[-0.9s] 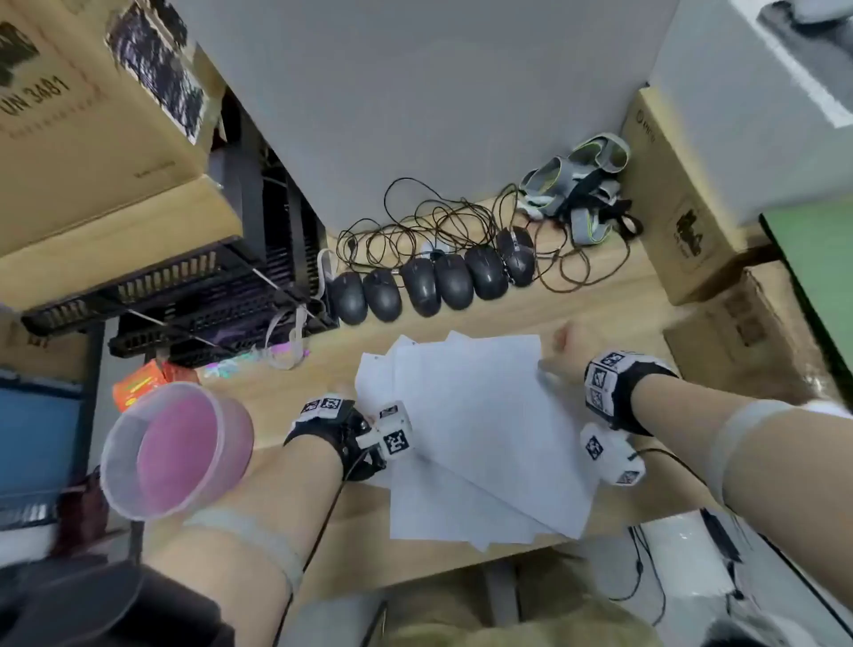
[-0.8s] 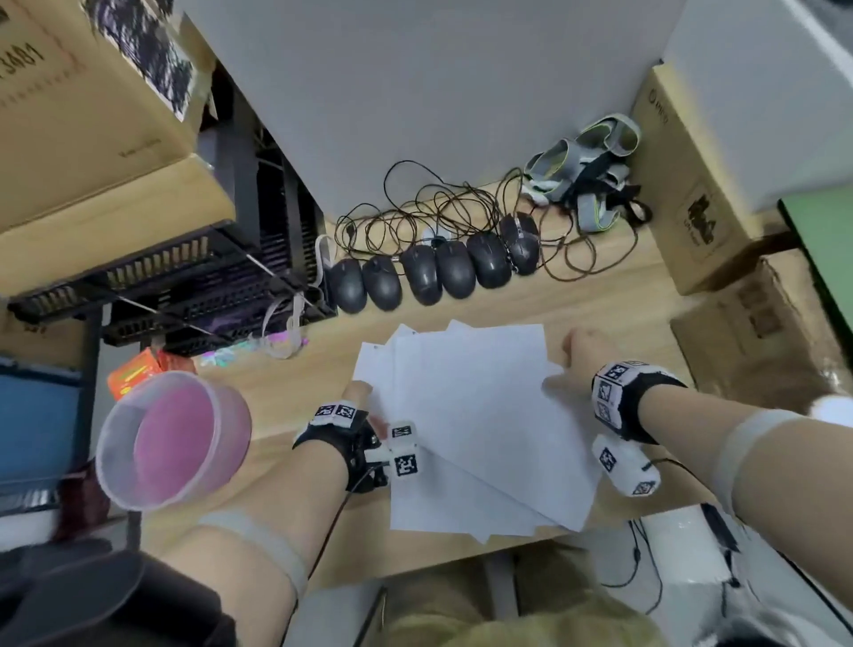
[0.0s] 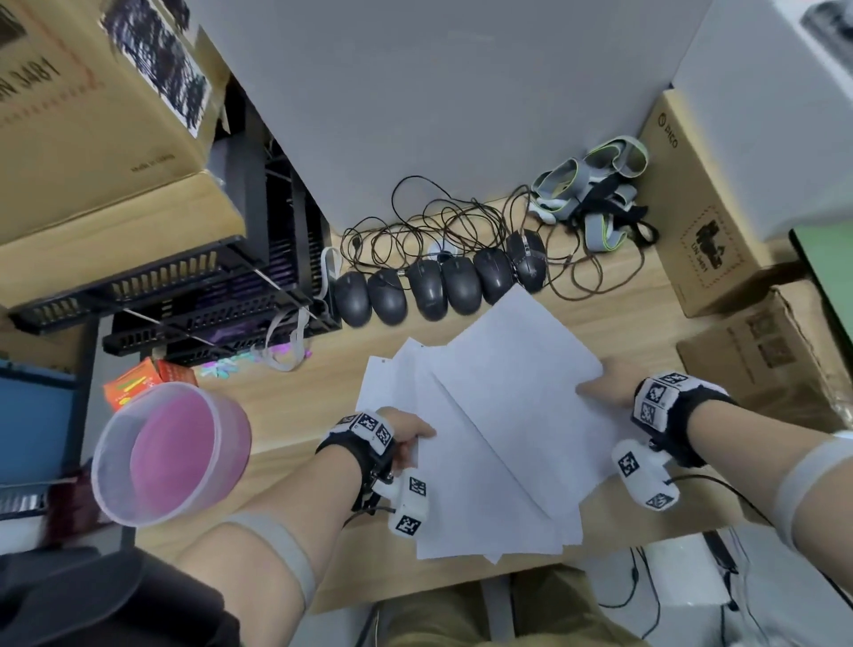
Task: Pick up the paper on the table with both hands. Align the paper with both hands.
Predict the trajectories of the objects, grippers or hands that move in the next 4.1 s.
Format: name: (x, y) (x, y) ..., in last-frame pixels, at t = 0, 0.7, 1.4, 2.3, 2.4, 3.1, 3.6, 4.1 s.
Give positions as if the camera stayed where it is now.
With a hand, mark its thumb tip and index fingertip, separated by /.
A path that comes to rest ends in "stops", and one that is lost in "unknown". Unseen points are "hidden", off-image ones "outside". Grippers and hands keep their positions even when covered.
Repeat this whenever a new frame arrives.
stack of white paper sheets: (493, 427) (483, 431) (462, 455) (467, 455) (466, 454) (477, 443) (488, 427) (504, 392)
left hand: (434, 435)/(418, 458) (444, 430)/(441, 425) (397, 451)/(383, 466) (422, 438)/(413, 446) (423, 439)/(411, 449) (429, 436)/(400, 433) (435, 441)/(396, 426) (436, 459)/(403, 424)
right hand: (583, 392)/(583, 390) (532, 410)/(545, 400) (488, 411)/(480, 397) (486, 412)/(477, 379) (487, 409)/(486, 397) (541, 413)/(539, 400) (550, 387)/(534, 374) (571, 336)/(570, 346)

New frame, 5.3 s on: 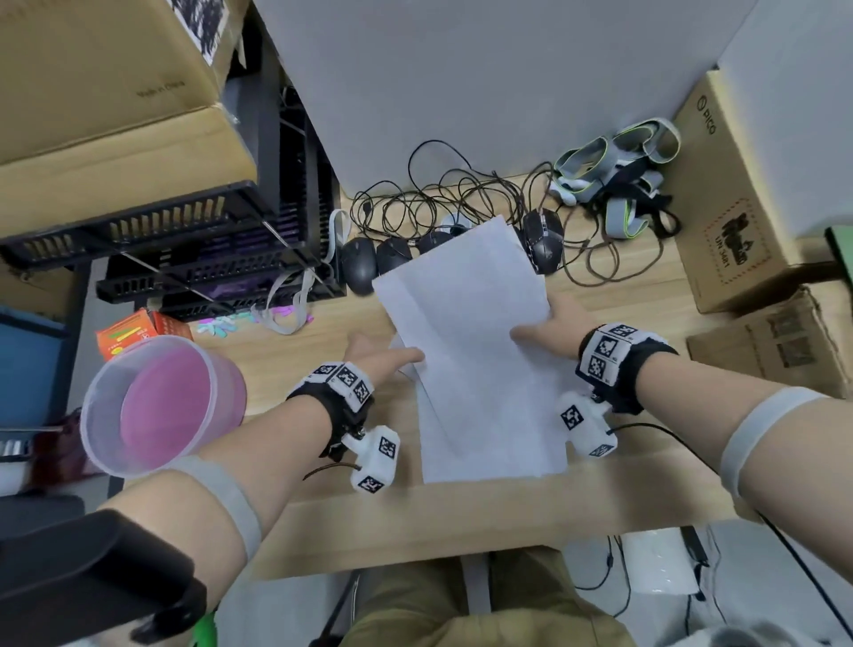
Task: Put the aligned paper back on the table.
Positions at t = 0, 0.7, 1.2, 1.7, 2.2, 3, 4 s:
stack of white paper sheets: (477, 350) (455, 282) (464, 280) (473, 293) (470, 293) (529, 361) (624, 390)
left hand: (423, 354)/(375, 348) (394, 312)/(392, 292) (398, 297)/(403, 269) (423, 329)/(424, 302) (434, 326)/(424, 310) (477, 367)/(472, 387) (562, 409)/(559, 423)
right hand: (515, 331)/(517, 311) (510, 306)/(521, 278) (519, 297)/(531, 266) (534, 312)/(533, 284) (533, 317)/(529, 301) (590, 369)/(587, 362) (609, 386)/(631, 372)

